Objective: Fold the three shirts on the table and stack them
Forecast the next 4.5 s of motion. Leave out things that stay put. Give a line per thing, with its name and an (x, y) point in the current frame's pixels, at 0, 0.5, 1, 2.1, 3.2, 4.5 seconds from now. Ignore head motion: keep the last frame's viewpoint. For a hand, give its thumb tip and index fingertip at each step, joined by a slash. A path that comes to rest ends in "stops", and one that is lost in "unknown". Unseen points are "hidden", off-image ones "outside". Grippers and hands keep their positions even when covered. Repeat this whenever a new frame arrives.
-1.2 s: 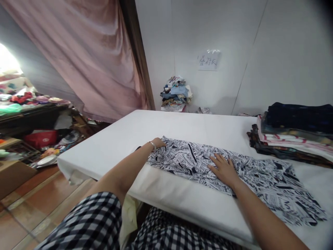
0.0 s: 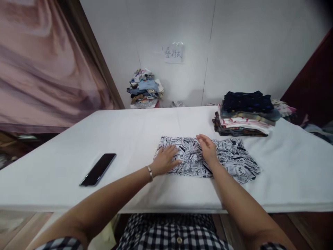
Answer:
black-and-white newsprint shirt: (204, 158) (201, 158) (195, 156) (169, 156) (183, 153) (179, 119)
left hand: (181, 160)/(180, 150) (185, 157)/(186, 150) (161, 144)/(161, 143) (135, 148)/(132, 149) (174, 150)/(172, 144) (170, 110)/(171, 109)
right hand: (200, 140)/(198, 136) (184, 147)/(183, 139) (174, 157)/(175, 147) (142, 152)/(148, 143) (184, 154)/(187, 142) (190, 129)/(189, 124)

